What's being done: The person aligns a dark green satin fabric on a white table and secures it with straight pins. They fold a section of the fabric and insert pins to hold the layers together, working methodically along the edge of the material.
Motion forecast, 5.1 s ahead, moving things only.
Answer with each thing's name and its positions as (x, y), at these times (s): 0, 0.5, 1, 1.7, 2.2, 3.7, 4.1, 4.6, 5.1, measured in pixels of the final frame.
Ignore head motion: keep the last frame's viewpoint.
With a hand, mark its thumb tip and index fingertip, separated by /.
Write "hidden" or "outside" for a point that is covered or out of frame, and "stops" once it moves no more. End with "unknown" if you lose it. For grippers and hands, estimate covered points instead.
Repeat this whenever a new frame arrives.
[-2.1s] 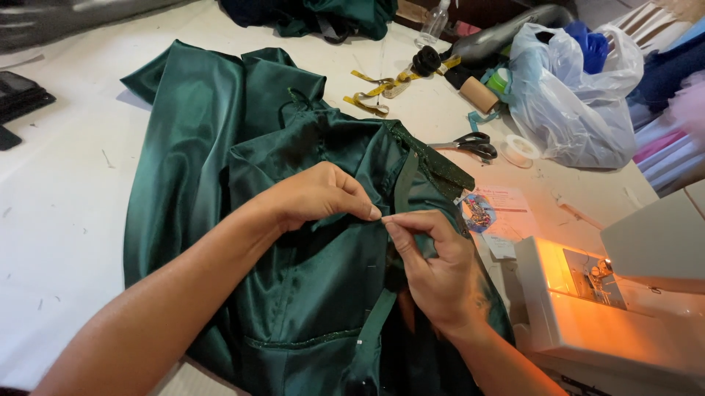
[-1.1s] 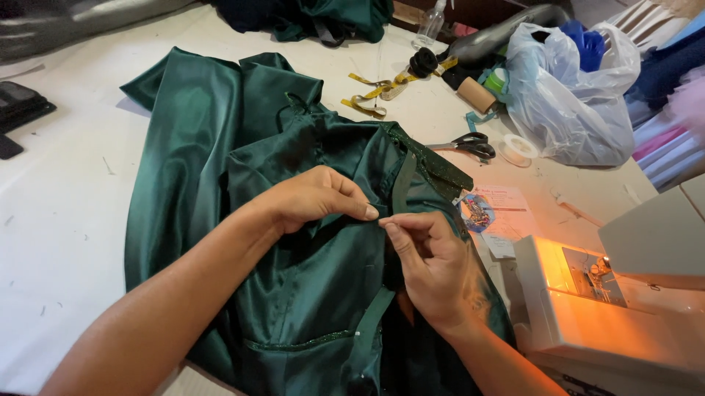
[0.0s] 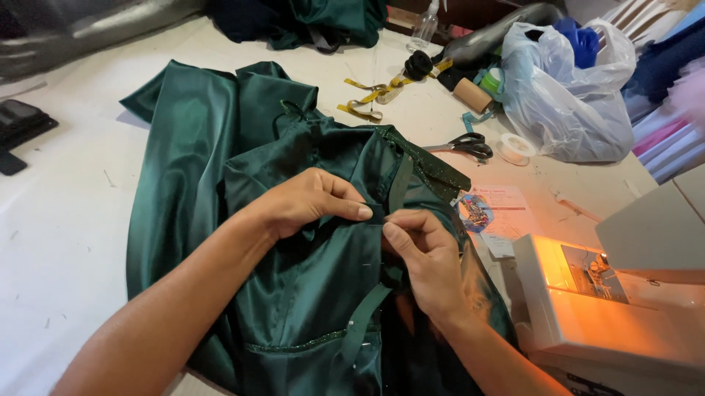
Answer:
dark green satin garment: (314, 242) (318, 243) (318, 246) (314, 241) (316, 240) (313, 223) (309, 205) (309, 213) (296, 245)
left hand: (367, 217)/(368, 213) (372, 218)/(372, 210) (375, 221)/(376, 213) (366, 212)/(367, 210) (365, 216)/(365, 213) (365, 255)/(375, 252) (352, 264)/(356, 265) (319, 252)/(330, 230) (326, 294)/(323, 302)
right hand: (389, 226)/(390, 224) (389, 227)/(388, 228) (388, 229)/(386, 231) (383, 233)/(389, 223) (385, 228)/(384, 226) (383, 266)/(385, 250) (379, 272)/(379, 263) (364, 282)/(362, 276) (343, 300)/(337, 299)

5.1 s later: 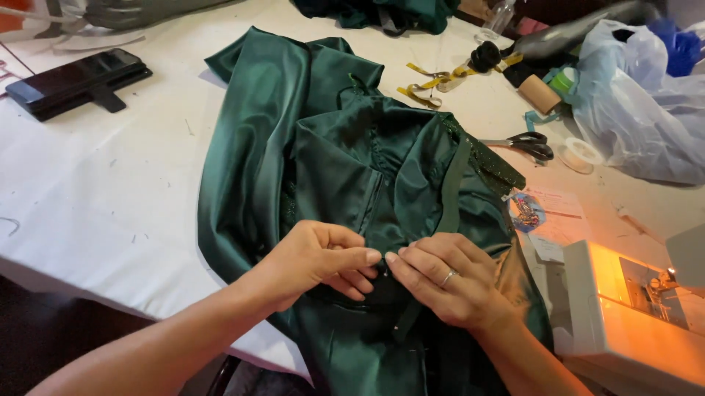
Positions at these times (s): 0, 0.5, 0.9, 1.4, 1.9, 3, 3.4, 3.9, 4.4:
left hand: (378, 254)/(373, 263) (376, 252)/(368, 259) (369, 251)/(364, 261) (365, 250)/(362, 260) (369, 249)/(359, 259) (370, 249)/(361, 260) stops
right hand: (398, 259)/(392, 257) (399, 264)/(389, 262) (394, 264)/(403, 267) (394, 260)/(403, 269) (391, 256)/(394, 257) (398, 256)/(415, 250) (391, 256)/(409, 255) (386, 257)/(403, 254) (381, 253)/(393, 257)

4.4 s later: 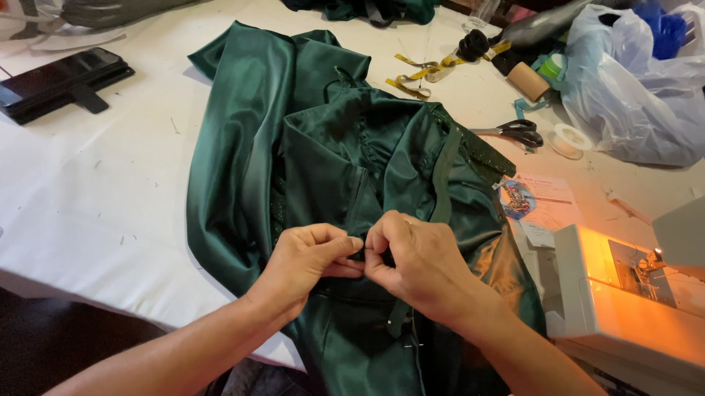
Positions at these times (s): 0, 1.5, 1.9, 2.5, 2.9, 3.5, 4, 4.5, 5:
left hand: (357, 243)/(354, 247) (359, 240)/(347, 255) (359, 241)/(347, 255) (357, 241)/(347, 256) (356, 241)/(350, 253) (355, 242)/(347, 254) (354, 236)/(342, 250) (341, 217)/(343, 234) (382, 226)/(390, 215)
right hand: (371, 244)/(383, 248) (530, 205)/(560, 181) (403, 254)/(403, 243) (401, 276)/(416, 255) (398, 284)/(411, 251) (378, 284)/(411, 256) (365, 249)/(366, 240) (376, 242)/(377, 239) (396, 232)/(403, 226)

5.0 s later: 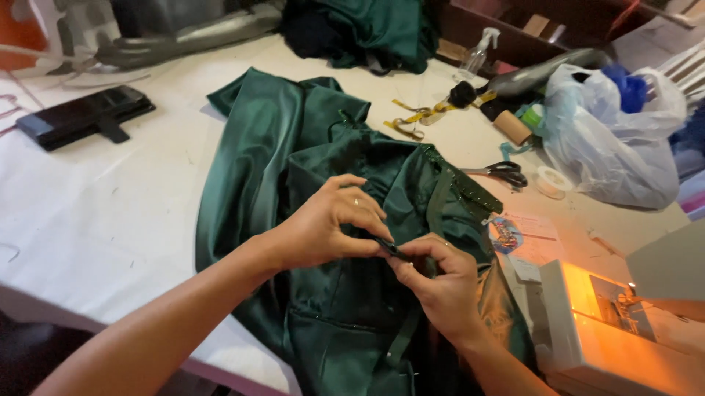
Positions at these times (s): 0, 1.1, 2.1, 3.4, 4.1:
dark green satin garment: (347, 231) (364, 226) (363, 228) (352, 238) (351, 245)
left hand: (381, 253)/(388, 243) (424, 212)/(419, 214) (421, 216)/(422, 217) (420, 210)/(415, 210) (418, 224)/(410, 227)
right hand: (393, 259)/(399, 254) (433, 222)/(426, 225) (410, 240)/(419, 241) (492, 242)/(480, 248) outside/(354, 354)

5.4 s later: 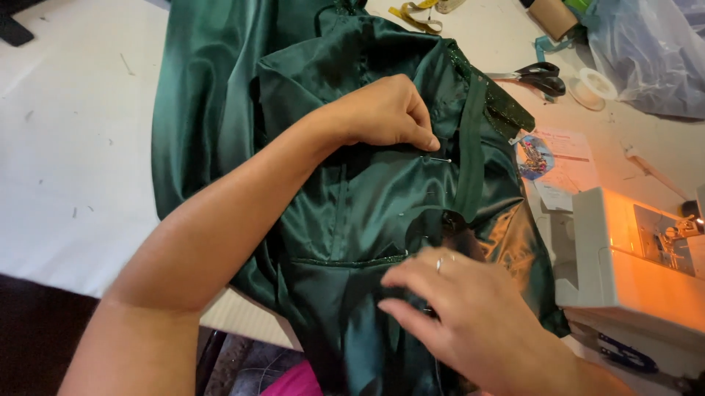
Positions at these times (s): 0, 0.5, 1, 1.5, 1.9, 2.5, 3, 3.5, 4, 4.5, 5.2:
left hand: (436, 147)/(425, 151) (436, 148)/(424, 152) (436, 149)/(426, 153) (439, 151)/(428, 156) (439, 155)/(428, 158) (438, 154)/(428, 157) (438, 149)/(432, 153) (447, 146)/(437, 151) (453, 143)/(445, 147) (453, 142)/(446, 145) (454, 137)/(449, 142)
right hand: (381, 309)/(386, 287) (370, 272)/(382, 268) (380, 272)/(391, 273) (389, 277)/(401, 279) (395, 283)/(406, 285) (416, 298)/(430, 302) (477, 278)/(487, 281) (499, 227)/(495, 172) (466, 269)/(445, 217) (461, 304)/(427, 226) (466, 169)/(471, 134)

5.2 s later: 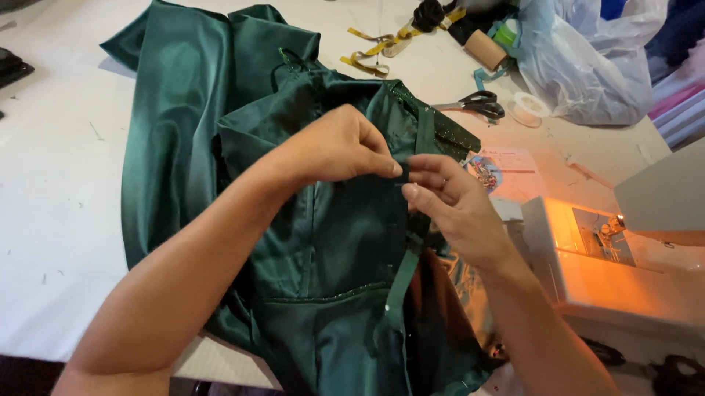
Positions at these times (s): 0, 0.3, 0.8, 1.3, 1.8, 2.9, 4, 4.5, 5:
left hand: (395, 168)/(392, 172) (398, 173)/(394, 178) (399, 176)/(386, 180) (394, 179)/(374, 185) (396, 181)/(377, 187) stops
right hand: (411, 193)/(413, 162) (399, 193)/(409, 156) (346, 289)/(352, 265) (312, 291)/(325, 269) (309, 284)/(322, 278) (308, 282)/(321, 279) (309, 283)/(321, 280) (309, 308)/(319, 281) (391, 345)/(379, 304)

